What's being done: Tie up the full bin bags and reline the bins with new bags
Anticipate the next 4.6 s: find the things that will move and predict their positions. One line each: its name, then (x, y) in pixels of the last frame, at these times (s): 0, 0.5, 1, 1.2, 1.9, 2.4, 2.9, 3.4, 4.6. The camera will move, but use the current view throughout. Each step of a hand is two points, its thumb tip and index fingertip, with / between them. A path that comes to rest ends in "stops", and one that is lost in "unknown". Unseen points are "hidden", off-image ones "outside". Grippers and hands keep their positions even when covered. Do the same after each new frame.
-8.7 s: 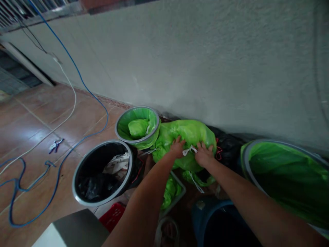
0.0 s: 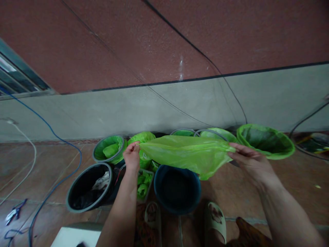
empty green bin liner: (188, 152) (189, 151) (196, 162) (191, 163) (175, 160) (173, 154) (181, 158) (189, 166) hidden
left hand: (140, 145)/(139, 143) (136, 142)/(135, 142) (143, 154)/(147, 152) (152, 148)/(149, 139) (158, 146)/(157, 152) (170, 151)/(170, 151) (172, 154)/(171, 150) (172, 150)/(162, 145) unknown
right hand: (228, 152)/(229, 144) (246, 142)/(241, 147) (239, 147)/(236, 155) (225, 146)/(224, 158) (197, 172)/(194, 169) (183, 166)/(183, 159) (198, 155)/(197, 157) (200, 157)/(198, 153) (236, 141)/(236, 139)

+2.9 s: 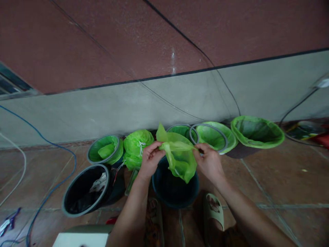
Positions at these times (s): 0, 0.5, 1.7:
empty green bin liner: (177, 154) (185, 161) hidden
left hand: (168, 151)/(167, 146) (168, 147)/(158, 142) unknown
right hand: (194, 150)/(193, 152) (196, 151)/(194, 148) (231, 133)/(230, 132)

